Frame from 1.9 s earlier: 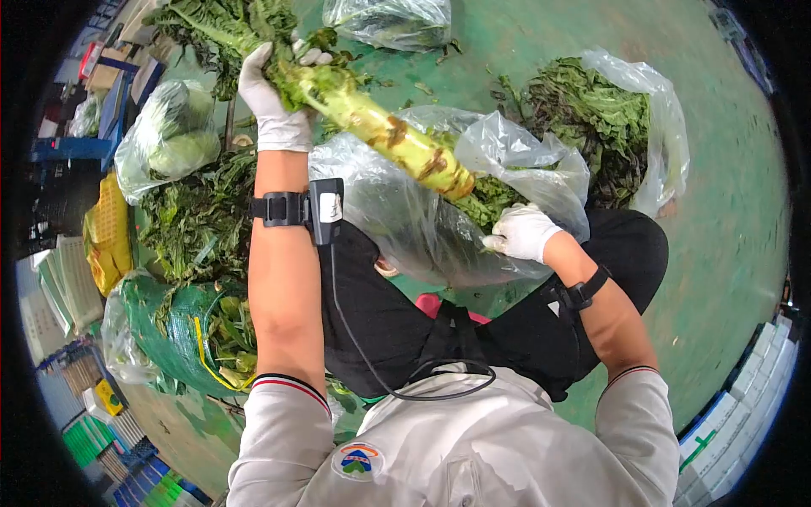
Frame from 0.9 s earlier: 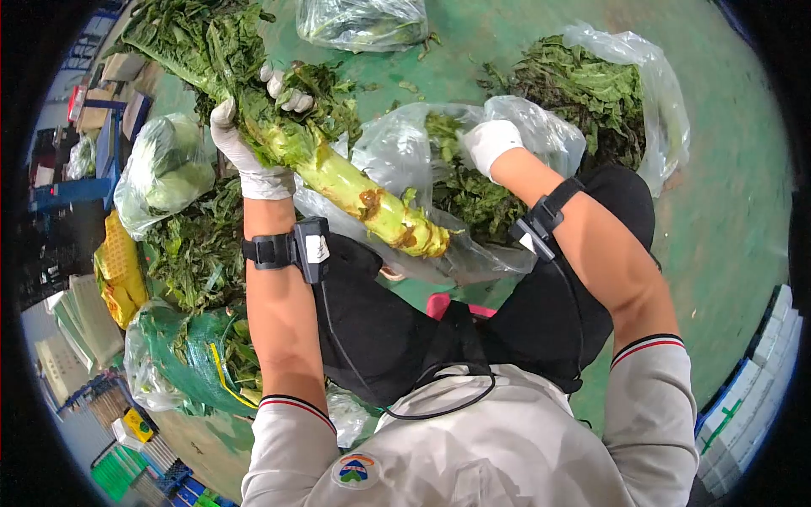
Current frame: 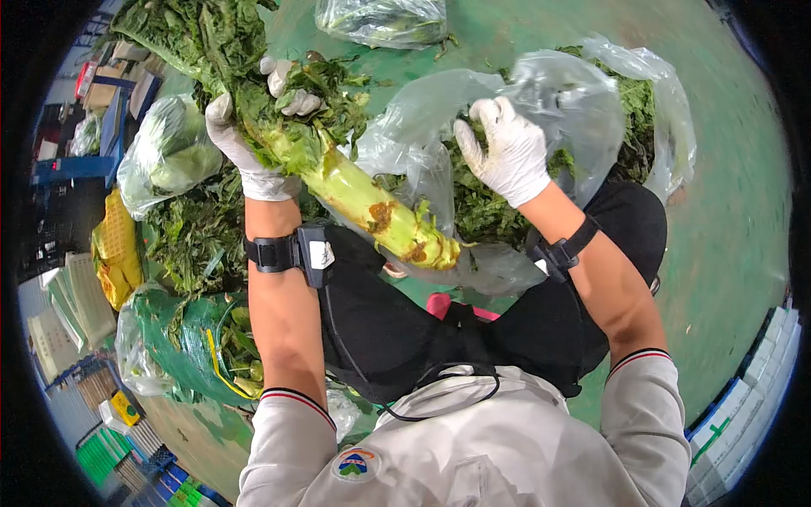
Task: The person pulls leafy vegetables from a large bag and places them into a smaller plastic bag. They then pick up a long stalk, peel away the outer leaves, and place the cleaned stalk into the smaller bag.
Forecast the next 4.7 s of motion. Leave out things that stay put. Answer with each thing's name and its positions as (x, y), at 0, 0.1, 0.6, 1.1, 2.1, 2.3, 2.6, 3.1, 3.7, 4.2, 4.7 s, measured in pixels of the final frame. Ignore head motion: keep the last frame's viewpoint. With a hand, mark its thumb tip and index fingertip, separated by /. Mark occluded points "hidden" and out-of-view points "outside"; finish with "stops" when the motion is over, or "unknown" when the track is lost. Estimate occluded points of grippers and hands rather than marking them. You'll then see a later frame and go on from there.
celtuce stalk with brown scars: (317, 162) (307, 173) (338, 150) (422, 151) (408, 108) (438, 110) (447, 112) (377, 108) (466, 106) (438, 103) (418, 108)
narrow green celtuce leaf: hidden hidden hidden hidden hidden hidden (474, 80) (494, 140) hidden hidden hidden
left hand: (207, 107)/(257, 68) (184, 117)/(230, 70) (258, 99)/(310, 65) (394, 76)/(444, 71) (371, 55)/(415, 60) (405, 62)/(444, 65) (449, 81)/(439, 66) (350, 63)/(358, 58) (394, 100)/(368, 50) (394, 93)/(415, 67) (384, 114)/(391, 79)
right hand: (460, 126)/(479, 111) (439, 157)/(458, 135) (490, 188)/(485, 184) (446, 164)/(438, 118) (493, 144)/(497, 119) (461, 133)/(471, 120) (468, 131)/(483, 128) (510, 164)/(519, 132) (489, 140)/(487, 141) (533, 138)/(525, 130) (532, 151)/(538, 129)

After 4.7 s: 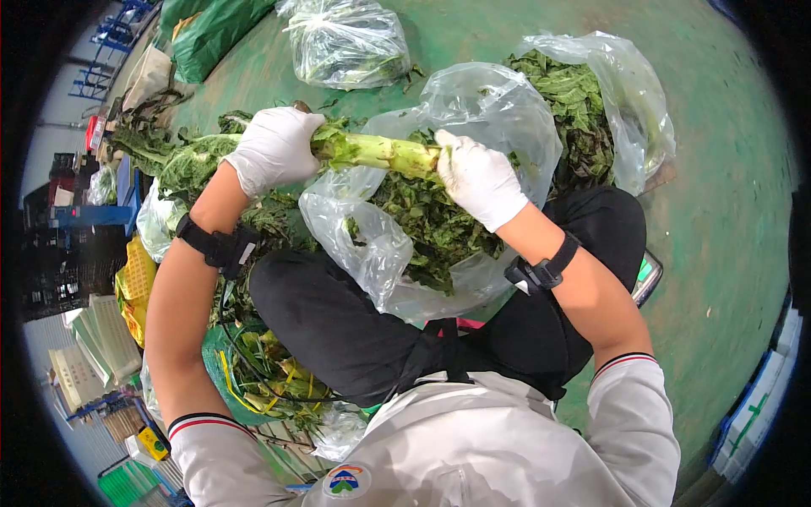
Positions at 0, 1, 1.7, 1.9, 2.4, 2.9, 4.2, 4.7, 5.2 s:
celtuce stalk with brown scars: (332, 146) (316, 149) (449, 2) (524, 40) (656, 89) (638, 100) hidden hidden hidden
large clear bag of celtuce stalks: (596, 112) (596, 112) (596, 112) (600, 125) (626, 133) (601, 120) (588, 99) stops
left hand: (312, 155)/(315, 127) (286, 152)/(287, 130) (417, 24)/outside (492, 50)/(514, 11) (646, 103)/(646, 81) (580, 14)/outside (153, 345)/(142, 291) (153, 321)/(149, 287) (197, 305)/(201, 305)
right hand: (441, 157)/(446, 137) (434, 207)/(446, 196) (632, 161)/(628, 163) (627, 135)/(639, 130) (719, 126)/(704, 124) (673, 140)/(677, 139) (409, 188)/(414, 171) (414, 184)/(416, 168) (411, 186)/(403, 178)

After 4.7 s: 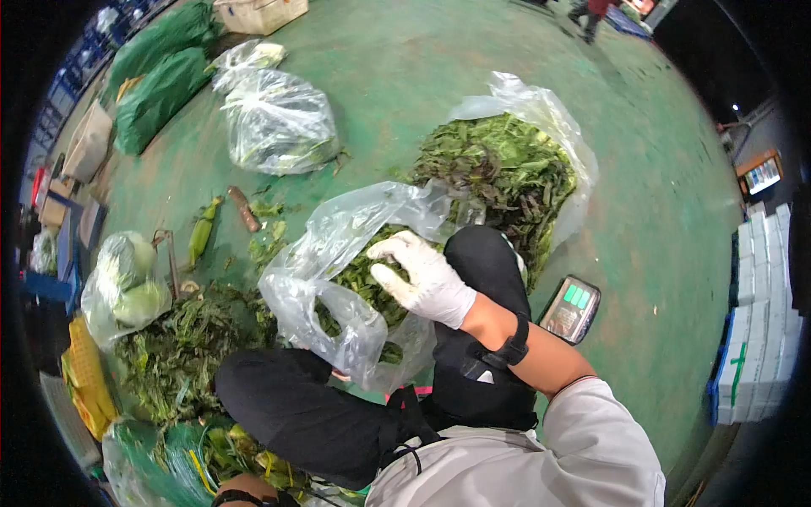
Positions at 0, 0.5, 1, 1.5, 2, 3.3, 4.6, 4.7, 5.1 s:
thick celtuce stalk with dark leaves: hidden hidden hidden hidden hidden (382, 108) (302, 209) (286, 213) (269, 232)
long wilted celtuce leaf: hidden hidden hidden hidden hidden hidden (387, 180) (404, 209) (389, 249)
left hand: (151, 428)/(135, 389) (162, 403)/(165, 403) (203, 364)/(201, 366) (205, 319)/(204, 295) (187, 331)/(183, 325) unknown
right hand: (380, 273)/(379, 258) (376, 275)/(367, 268) (388, 268)/(383, 261) (353, 270)/(362, 258) (353, 265)/(363, 261) (402, 227)/(422, 172) (409, 218)/(393, 231) (418, 232)/(404, 244) (399, 274)/(402, 233)

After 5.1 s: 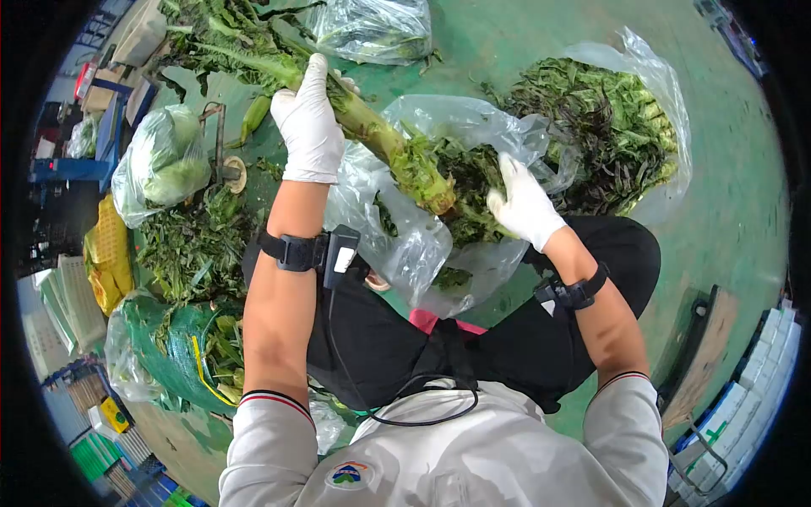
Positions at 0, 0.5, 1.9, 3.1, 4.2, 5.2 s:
thick celtuce stalk with dark leaves: (345, 106) (381, 106) (347, 104) (316, 95) (338, 99) (342, 101)
left hand: (323, 58)/(327, 67) (369, 61)/(367, 75) (310, 59)/(311, 67) (258, 73)/(268, 79) (284, 71)/(289, 78) (283, 72)/(292, 76)
right hand: (483, 196)/(498, 152) (437, 165)/(450, 150) (462, 164)/(471, 175) (473, 175)/(460, 165) (505, 157)/(494, 128) (480, 148)/(472, 161)

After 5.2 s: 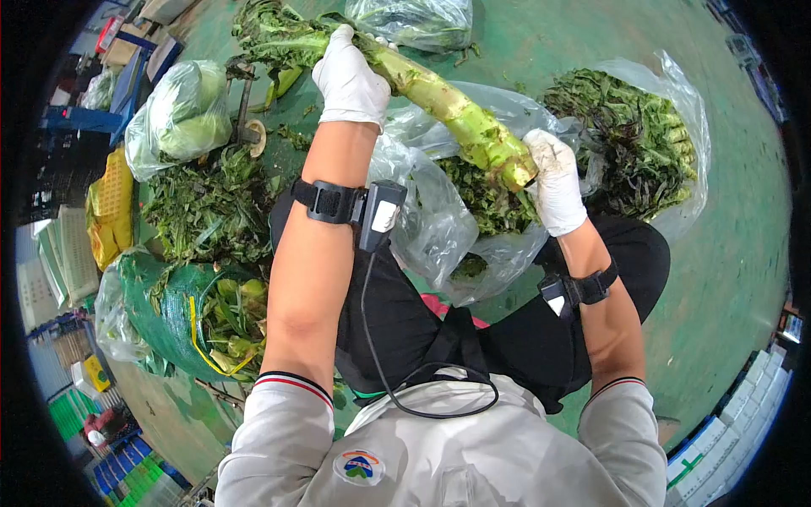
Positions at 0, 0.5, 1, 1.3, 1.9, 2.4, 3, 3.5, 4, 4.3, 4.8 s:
thick celtuce stalk with dark leaves: (395, 70) (363, 51) (398, 64) (409, 60) (385, 56) (408, 59) (361, 57) (349, 67) (307, 91) (295, 110) (543, 42)
small dark leaf scrap: hidden hidden hidden hidden hidden hidden (389, 165) (375, 172) (469, 141) hidden hidden
left hand: (340, 30)/(348, 37) (304, 23)/(306, 35) (345, 30)/(355, 36) (353, 26)/(364, 32) (319, 29)/(331, 30) (354, 25)/(366, 29) (298, 33)/(308, 31) (282, 37)/(298, 38) (234, 39)/(268, 31) (219, 52)/(264, 41) outside
right hand: (530, 136)/(520, 148) (486, 172)/(518, 120) (488, 138)/(487, 117) (511, 135)/(502, 123) (485, 168)/(511, 124) (514, 123)/(491, 117) (526, 155)/(514, 155) (408, 181)/(402, 165) (485, 154)/(486, 140) (522, 185)/(516, 164) (559, 165)/(592, 97)

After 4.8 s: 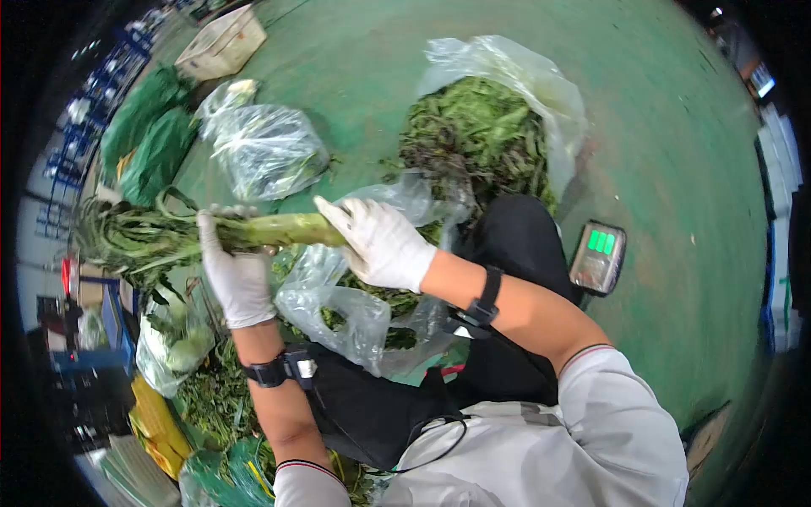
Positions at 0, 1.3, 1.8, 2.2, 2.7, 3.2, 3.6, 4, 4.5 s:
thick celtuce stalk with dark leaves: (247, 233) (419, 82) (441, 59) (434, 70) (510, 110) hidden hidden hidden hidden
large clear bag of celtuce stalks: (492, 129) (489, 144) (500, 142) (503, 133) (500, 140) (476, 135) stops
left hand: (202, 219)/(217, 211) (389, 98)/(389, 87) (429, 75)/(427, 68) (422, 91)/(424, 80) (455, 66)/(429, 56) (219, 329)/(220, 340) (267, 398)/(272, 406) (263, 377)/(260, 382) (249, 361)/(229, 346)
right hand: (350, 254)/(326, 199) (517, 76)/(530, 62) (568, 64)/(561, 58) (556, 42)/(553, 52) (559, 58)/(555, 65) (476, 126)/(468, 110) (334, 308)/(335, 309) (331, 319)/(336, 318) (349, 297)/(346, 294)

